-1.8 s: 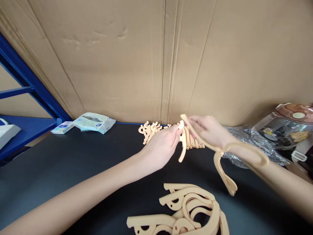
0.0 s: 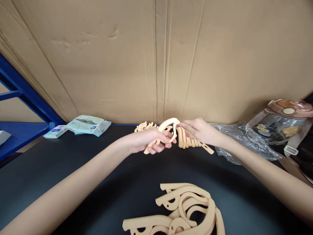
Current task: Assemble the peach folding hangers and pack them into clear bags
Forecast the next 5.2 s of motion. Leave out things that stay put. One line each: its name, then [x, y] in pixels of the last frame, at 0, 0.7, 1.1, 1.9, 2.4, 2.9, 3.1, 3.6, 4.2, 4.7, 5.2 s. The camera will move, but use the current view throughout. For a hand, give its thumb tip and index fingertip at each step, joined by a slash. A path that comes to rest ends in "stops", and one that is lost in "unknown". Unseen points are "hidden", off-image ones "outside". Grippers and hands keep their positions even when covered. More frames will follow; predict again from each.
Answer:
peach folding hanger: [169, 123] [162, 135] [178, 126] [212, 135] [182, 109] [183, 122] [181, 125] [210, 113] [197, 131] [197, 134] [197, 135]
peach folding hanger: [191, 187] [191, 187] [191, 187] [191, 187] [191, 187] [191, 187] [191, 187] [191, 187] [191, 187] [192, 186] [199, 179]
peach hanger hook: hidden hidden [165, 130] [175, 134] [170, 134] hidden hidden hidden hidden hidden hidden
short peach hanger extension: hidden hidden hidden [235, 155] [159, 123] [175, 140] [176, 145] [157, 132] [152, 133] stops
left hand: [176, 144]/[174, 146] [166, 126]/[166, 130] [167, 120]/[166, 128] [171, 125]/[169, 136] [167, 111]/[174, 126] [174, 123]/[170, 130] [177, 122]/[173, 134] [161, 119]/[157, 128] [172, 188]/[164, 178] [168, 187]/[163, 186] [178, 167]/[174, 170]
right hand: [181, 121]/[180, 130] [189, 117]/[188, 121] [177, 125]/[179, 130] [191, 111]/[188, 117] [201, 106]/[203, 104] [184, 123]/[185, 122] [181, 127]/[185, 129] [203, 98]/[201, 107] [199, 132]/[199, 135] [198, 135]/[192, 136] [192, 137]/[188, 136]

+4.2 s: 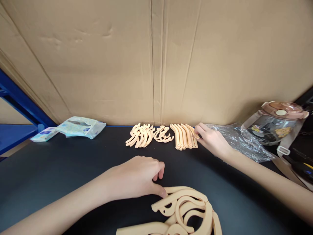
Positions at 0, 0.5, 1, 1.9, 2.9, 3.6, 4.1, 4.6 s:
peach folding hanger: [189, 190] [189, 190] [196, 182] [214, 157] [209, 137] [167, 131] [168, 138] [169, 138]
short peach hanger extension: hidden hidden hidden [180, 150] [143, 135] hidden hidden hidden
long peach hanger arm: hidden hidden hidden hidden hidden hidden [189, 124] [194, 132]
left hand: [169, 194]/[160, 182] [165, 192]/[159, 191] [175, 171]/[171, 174] [173, 124]/[173, 138] [148, 111]/[150, 117] [175, 135]/[178, 139] [178, 141]/[176, 149] unknown
right hand: [196, 134]/[196, 137] [196, 137]/[189, 138] [189, 139]/[185, 138] [189, 127]/[181, 127] [208, 103]/[206, 104] [185, 130]/[187, 134] [190, 124]/[189, 129] [193, 127]/[192, 125]

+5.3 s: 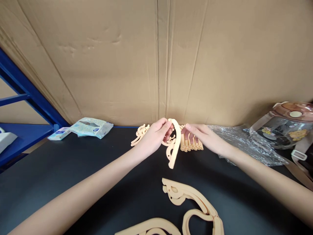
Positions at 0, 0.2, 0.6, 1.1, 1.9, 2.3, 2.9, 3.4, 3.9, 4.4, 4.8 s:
peach folding hanger: [176, 138] [187, 136] [205, 141] [229, 143] [184, 125] [186, 143] [190, 129] [186, 136] [187, 128] [189, 133] [187, 135]
peach hanger hook: hidden [172, 139] [176, 144] [175, 128] [173, 138] hidden hidden hidden hidden hidden hidden
short peach hanger extension: hidden hidden hidden [272, 118] [165, 145] [172, 158] [157, 141] [148, 134] [147, 134] hidden hidden
left hand: [173, 121]/[171, 132] [179, 121]/[174, 131] [184, 127]/[185, 137] [181, 130]/[178, 135] [174, 127]/[176, 134] [182, 135]/[180, 146] [160, 125]/[157, 135] [152, 125]/[148, 123] [177, 169]/[172, 162] [171, 193]/[170, 182] [169, 191]/[168, 185]
right hand: [186, 125]/[185, 136] [183, 130]/[185, 140] [200, 126]/[192, 126] [201, 115]/[202, 125] [196, 126]/[197, 125] [185, 140]/[185, 141] [185, 119]/[183, 127] [179, 127]/[183, 126] [181, 117]/[184, 119] [188, 135]/[186, 139] [190, 139]/[185, 143]

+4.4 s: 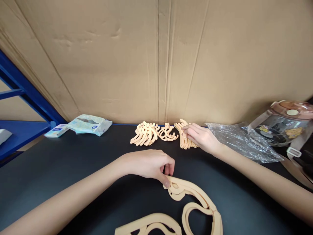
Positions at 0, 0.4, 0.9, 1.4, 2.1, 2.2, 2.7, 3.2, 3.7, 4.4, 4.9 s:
peach folding hanger: [196, 189] [196, 189] [209, 176] [223, 159] [174, 116] [174, 118] [168, 110] [173, 120] [167, 148] [171, 137] [173, 140]
short peach hanger extension: hidden hidden [195, 160] [180, 143] [150, 135] hidden hidden hidden hidden hidden hidden
long peach hanger arm: hidden hidden hidden hidden hidden hidden hidden [187, 122] [199, 125] [194, 133] [192, 134]
left hand: [171, 190]/[170, 179] [169, 187]/[168, 181] [181, 140]/[179, 143] [180, 132]/[180, 145] [156, 110]/[157, 116] [165, 114]/[169, 125] [170, 122]/[171, 120] [186, 142]/[189, 141] [177, 152]/[179, 151] [183, 138]/[184, 136] [185, 142]/[185, 140]
right hand: [188, 133]/[186, 137] [190, 137]/[185, 141] [179, 146]/[178, 143] [188, 124]/[185, 128] [206, 108]/[208, 108] [202, 110]/[206, 110] [188, 131]/[183, 125] [188, 125]/[188, 123] [193, 119]/[192, 126] [187, 125]/[189, 121] [186, 131]/[184, 123]

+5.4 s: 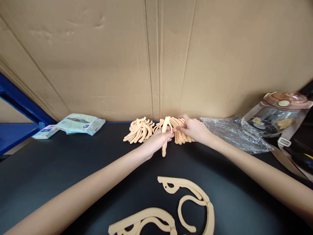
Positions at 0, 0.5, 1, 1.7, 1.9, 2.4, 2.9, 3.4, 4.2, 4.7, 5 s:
peach folding hanger: [164, 135] [164, 135] [165, 129] [195, 115] [189, 122] [200, 130] [223, 132] [186, 119] [179, 123] [200, 121] [196, 110]
peach hanger hook: hidden hidden [180, 134] [168, 127] [168, 137] [167, 135] [183, 142] [161, 126] hidden hidden [163, 129]
short peach hanger extension: hidden hidden hidden hidden hidden hidden [259, 159] [171, 146] [161, 137] [172, 147] [141, 129]
left hand: [178, 135]/[178, 134] [177, 130]/[178, 132] [181, 119]/[185, 131] [173, 111]/[168, 127] [178, 117]/[173, 132] [177, 113]/[173, 129] [182, 133]/[178, 144] [167, 115]/[161, 119] [169, 126]/[161, 129] [176, 129]/[170, 138] [145, 119]/[141, 122]
right hand: [178, 127]/[179, 120] [178, 119]/[179, 119] [177, 118]/[175, 120] [183, 113]/[180, 109] [184, 121]/[172, 115] [186, 115]/[179, 112] [194, 103]/[189, 109] [203, 101]/[205, 99] [180, 124]/[182, 123] [189, 106]/[189, 118] [192, 104]/[194, 106]

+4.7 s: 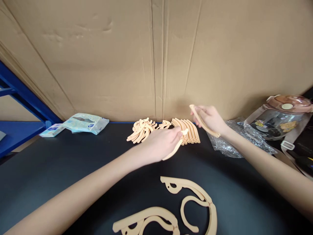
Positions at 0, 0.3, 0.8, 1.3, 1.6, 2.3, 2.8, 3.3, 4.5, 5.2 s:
peach folding hanger: [203, 122] [199, 112] [192, 127] [191, 130] [191, 131] hidden hidden hidden hidden hidden
peach folding hanger: [201, 189] [201, 189] [201, 189] [200, 188] [200, 189] [204, 159] [217, 153] [244, 132] [168, 126] [163, 143]
short peach hanger extension: [176, 147] [145, 129] [144, 132] hidden hidden hidden hidden hidden hidden hidden
short peach hanger extension: hidden hidden hidden hidden hidden [183, 148] [171, 139] [158, 125] hidden [143, 128]
long peach hanger arm: hidden hidden hidden hidden hidden hidden hidden hidden [187, 119] [197, 115]
left hand: [180, 130]/[174, 138] [149, 119]/[144, 122] [168, 186]/[168, 169] [170, 175]/[168, 179] [176, 195]/[171, 177] [178, 130]/[177, 132] [176, 119]/[173, 132] [161, 115]/[160, 121] [181, 128]/[184, 136] [182, 136]/[180, 147]
right hand: [192, 107]/[192, 119] [196, 106]/[197, 108] [193, 123]/[190, 126] [193, 128]/[188, 131] [192, 129]/[187, 135] [182, 135]/[182, 137] [192, 124]/[186, 125] [201, 103]/[192, 107] [192, 121]/[191, 123] [195, 112]/[192, 116]

